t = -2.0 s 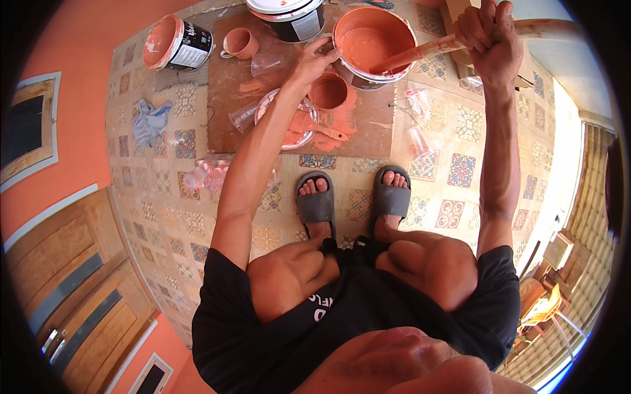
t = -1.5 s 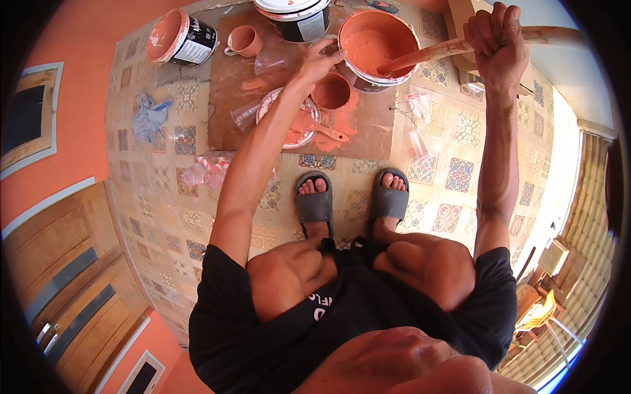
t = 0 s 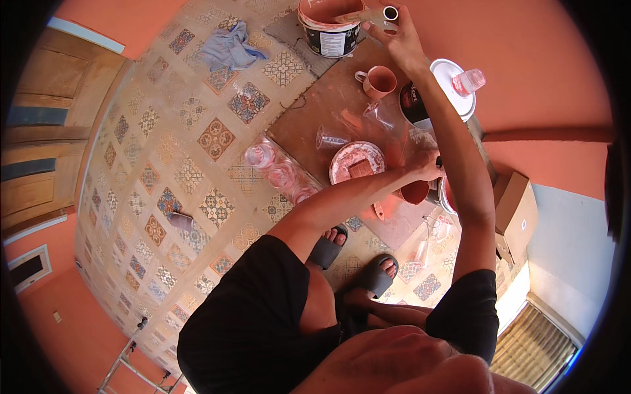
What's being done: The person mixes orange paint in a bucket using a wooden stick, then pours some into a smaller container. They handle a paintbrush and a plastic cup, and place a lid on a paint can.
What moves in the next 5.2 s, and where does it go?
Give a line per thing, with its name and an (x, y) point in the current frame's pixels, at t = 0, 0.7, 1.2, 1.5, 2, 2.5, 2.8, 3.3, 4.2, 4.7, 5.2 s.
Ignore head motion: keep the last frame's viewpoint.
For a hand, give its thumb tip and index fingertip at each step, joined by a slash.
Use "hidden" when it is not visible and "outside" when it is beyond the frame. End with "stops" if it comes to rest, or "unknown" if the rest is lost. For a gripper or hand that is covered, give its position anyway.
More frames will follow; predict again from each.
open black bucket of thin orange paint: (446, 193) (455, 178) (455, 178) (456, 182) (458, 185) (457, 187) (454, 186) (454, 185) (455, 178) (456, 181) (460, 180)
left hand: (450, 174)/(448, 157) (445, 162)/(438, 148) (436, 152)/(430, 145) (435, 169)/(425, 165) (471, 149)/(456, 148) (454, 152)/(429, 160) (468, 141)/(454, 140) (470, 137)/(452, 130) (468, 144)/(455, 135) (455, 155)/(447, 151) (456, 145)/(447, 138)
right hand: (365, 25)/(380, 5) (461, 223)/(456, 216) (445, 201)/(443, 204) (456, 205)/(453, 213) (454, 211)/(457, 213) (476, 205)/(476, 205) (469, 217)/(461, 216) (467, 215)/(462, 214) (469, 201)/(472, 204) (471, 197)/(474, 191) (480, 199)/(485, 194)

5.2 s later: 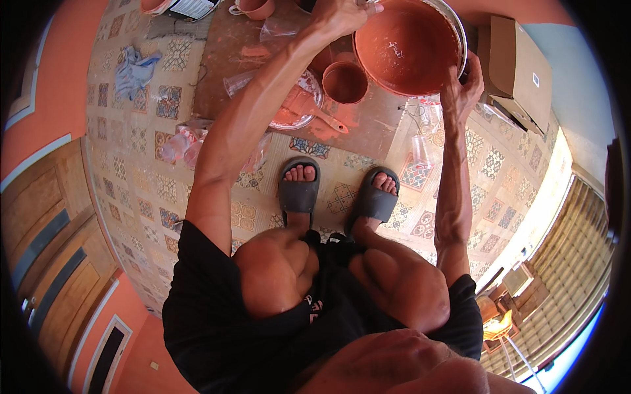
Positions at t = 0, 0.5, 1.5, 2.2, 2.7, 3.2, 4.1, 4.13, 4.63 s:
left hand: (378, 7)/(362, 6) (367, 6)/(353, 3) (361, 8)/(349, 7) (359, 8)/(351, 3) (357, 7)/(351, 4) (357, 6)/outside (352, 7)/(340, 2) (353, 7)/(339, 3) (354, 1)/outside
right hand: (451, 59)/(455, 50) (451, 60)/(458, 46) (448, 65)/(457, 39) (449, 66)/(455, 38) (451, 68)/(456, 39) (453, 69)/(459, 40) (460, 76)/(469, 47) (460, 76)/(468, 47) (459, 72)/(468, 41)

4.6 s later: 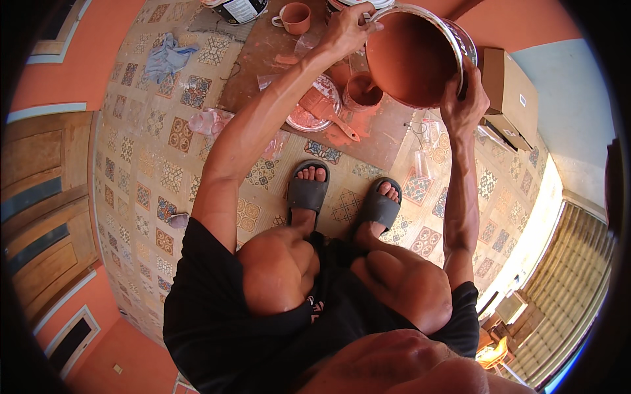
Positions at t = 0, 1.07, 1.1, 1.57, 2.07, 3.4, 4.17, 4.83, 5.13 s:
long paint-stained stirring stick (hollow tube): hidden hidden hidden hidden hidden (355, 12) (409, 45) (404, 53) (403, 49)
open black bucket of thin orange paint: (418, 56) (410, 64) (410, 64) (410, 64) (403, 66) stops
left hand: (380, 24)/(370, 22) (387, 35)/(379, 27) (386, 34)/(379, 28) (386, 35)/(378, 35) (335, 26)/(324, 31) unknown
right hand: (455, 77)/(461, 51) (447, 74)/(451, 66) (447, 73)/(450, 66) (441, 69)/(442, 63) (450, 64)/(454, 58) unknown

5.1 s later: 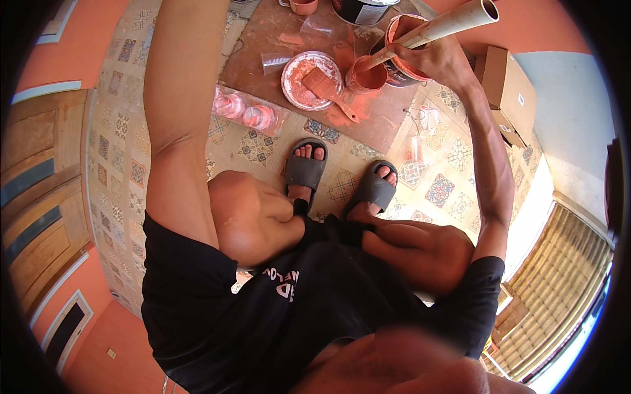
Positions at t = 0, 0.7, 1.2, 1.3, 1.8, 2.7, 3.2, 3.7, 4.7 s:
left hand: outside (318, 26)/(304, 24) (305, 20)/(301, 25) (304, 20)/(304, 24) (302, 19)/(302, 21) (308, 20)/(301, 18) (298, 17)/(301, 20) (307, 18)/(306, 19) (299, 19)/(303, 20)

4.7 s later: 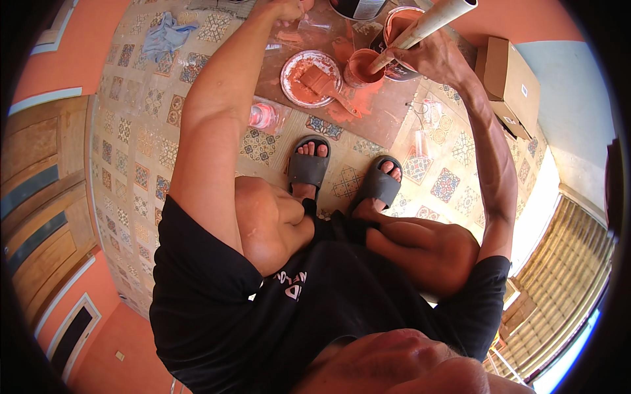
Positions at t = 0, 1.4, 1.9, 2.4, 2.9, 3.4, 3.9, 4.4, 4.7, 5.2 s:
long paint-stained stirring stick (hollow tube): (407, 39) (414, 35) (417, 35) (420, 35) (420, 35) (419, 34) (421, 34) (417, 36) (416, 39) (394, 37)
right hand: (392, 47)/(395, 38) (394, 39)/(390, 34) (397, 38)/(398, 37) (401, 38)/(399, 34) (403, 38)/(405, 37) (400, 36)/(402, 37) (403, 34)/(402, 32) (396, 38)/(394, 33) (396, 43)/(398, 41) (389, 39)/(389, 32)

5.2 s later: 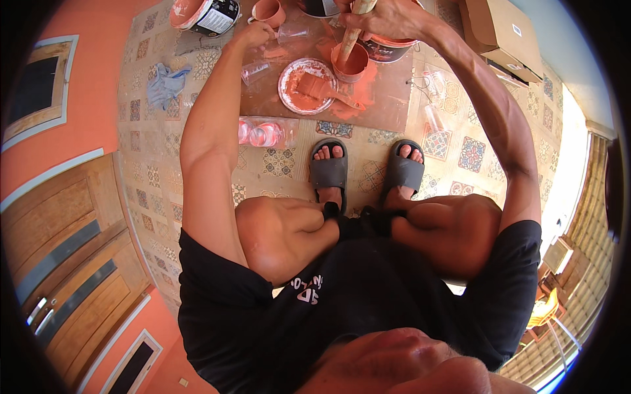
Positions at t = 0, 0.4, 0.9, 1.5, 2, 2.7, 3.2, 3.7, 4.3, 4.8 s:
left hand: (272, 35)/(274, 37) (268, 40)/(266, 42) (264, 41)/(266, 41) (264, 41)/(266, 41) (264, 41)/(266, 42) (264, 43)/(267, 43) (263, 43)/(267, 42) (261, 45)/(266, 43) (262, 45)/(267, 44) (253, 46)/(265, 45)
right hand: (351, 26)/(348, 19) (350, 25)/(339, 15) (341, 19)/(322, 9) (346, 19)/(325, 3) (351, 20)/(334, 6) (353, 20)/(341, 9) stops

